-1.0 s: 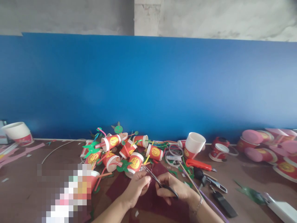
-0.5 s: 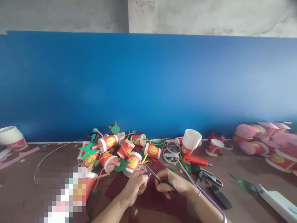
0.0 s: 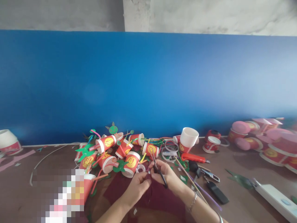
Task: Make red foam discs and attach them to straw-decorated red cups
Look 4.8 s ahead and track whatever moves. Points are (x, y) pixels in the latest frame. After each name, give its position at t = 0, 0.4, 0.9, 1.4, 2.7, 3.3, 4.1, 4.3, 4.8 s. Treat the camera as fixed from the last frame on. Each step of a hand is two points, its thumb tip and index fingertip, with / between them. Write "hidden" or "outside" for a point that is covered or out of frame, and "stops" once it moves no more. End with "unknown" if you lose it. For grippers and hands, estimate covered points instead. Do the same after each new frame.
black-handled scissors: (159, 172) (155, 173) (154, 177) (155, 178) (157, 165) stops
small dark red foam disc: (149, 175) (147, 170) (146, 170) (146, 171) (148, 172) (149, 174) stops
left hand: (153, 178)/(149, 184) (145, 167)/(141, 177) (144, 167)/(140, 178) (145, 167)/(140, 177) (141, 185)/(149, 175) (142, 185)/(150, 177) stops
right hand: (151, 175)/(152, 168) (148, 179)/(151, 177) (147, 185)/(151, 187) (148, 184)/(153, 185) (161, 171)/(155, 163) (162, 172)/(155, 164) (162, 173)/(155, 163) (161, 173)/(155, 164) (162, 176)/(154, 166)

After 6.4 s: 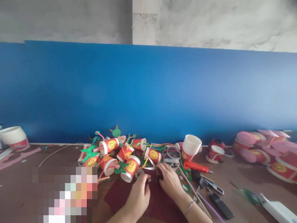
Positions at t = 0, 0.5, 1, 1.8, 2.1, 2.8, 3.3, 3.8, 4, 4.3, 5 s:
black-handled scissors: (157, 170) (159, 178) (155, 181) (154, 184) (155, 183) stops
small dark red foam piece: hidden hidden (140, 165) (145, 167) (144, 168) stops
left hand: (146, 186)/(152, 179) (145, 169)/(152, 184) (138, 166)/(139, 178) (142, 168)/(143, 179) (142, 167)/(142, 179) (145, 169)/(145, 179) (146, 171)/(145, 180) (147, 171)/(145, 179) (147, 171)/(145, 179) (146, 171)/(145, 179) (145, 169)/(143, 179)
right hand: (164, 177)/(157, 170) (164, 182)/(156, 178) (151, 186)/(151, 185) (146, 191)/(152, 192) (147, 188)/(154, 192) (147, 188)/(150, 187) (146, 189)/(151, 190) stops

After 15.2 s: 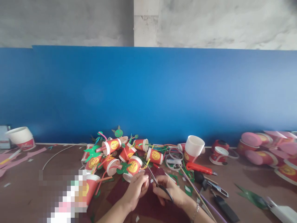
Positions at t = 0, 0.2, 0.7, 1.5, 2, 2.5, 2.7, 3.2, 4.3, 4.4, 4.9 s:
black-handled scissors: (158, 185) (159, 184) (159, 184) (159, 183) (159, 184) (158, 184) (159, 184) (159, 185) (161, 186) (161, 186) (169, 168)
left hand: (150, 175)/(144, 186) (149, 175)/(144, 186) (149, 174)/(144, 185) (149, 172)/(146, 183) (149, 172)/(144, 182) (148, 172)/(146, 180) (148, 172)/(148, 180) (148, 173)/(148, 179) (149, 173)/(146, 181) (149, 173)/(146, 182) (154, 187)/(151, 194)
right hand: (151, 193)/(155, 192) (151, 193)/(155, 192) (151, 192)/(155, 192) (152, 190)/(156, 190) (152, 190)/(156, 191) (152, 190)/(155, 191) (152, 191)/(155, 190) (153, 190)/(156, 192) (155, 193)/(160, 195) (156, 194)/(160, 195) (163, 169)/(165, 165)

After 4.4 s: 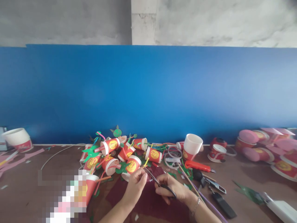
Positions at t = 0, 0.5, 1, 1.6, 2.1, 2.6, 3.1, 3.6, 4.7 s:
black-handled scissors: (160, 185) (167, 166) (171, 163) (166, 169) (157, 180) (157, 179) (158, 177) stops
larger dark red foam piece: (157, 171) (159, 170) (163, 170) (155, 174) (142, 164) (146, 165) (148, 166) stops
left hand: (148, 172)/(145, 181) (153, 186)/(150, 192) (153, 187)/(153, 193) (152, 177)/(150, 179) (140, 167)/(140, 176) (146, 170)/(145, 181) (148, 171)/(146, 180) (150, 173)/(148, 182) (148, 171)/(144, 182)
right hand: (155, 192)/(159, 194) (162, 168)/(164, 164) (167, 165)/(169, 160) (159, 171)/(162, 166) (150, 186)/(151, 184) (150, 184)/(152, 186) (149, 183)/(153, 185) (150, 182)/(152, 184) (151, 182)/(156, 185)

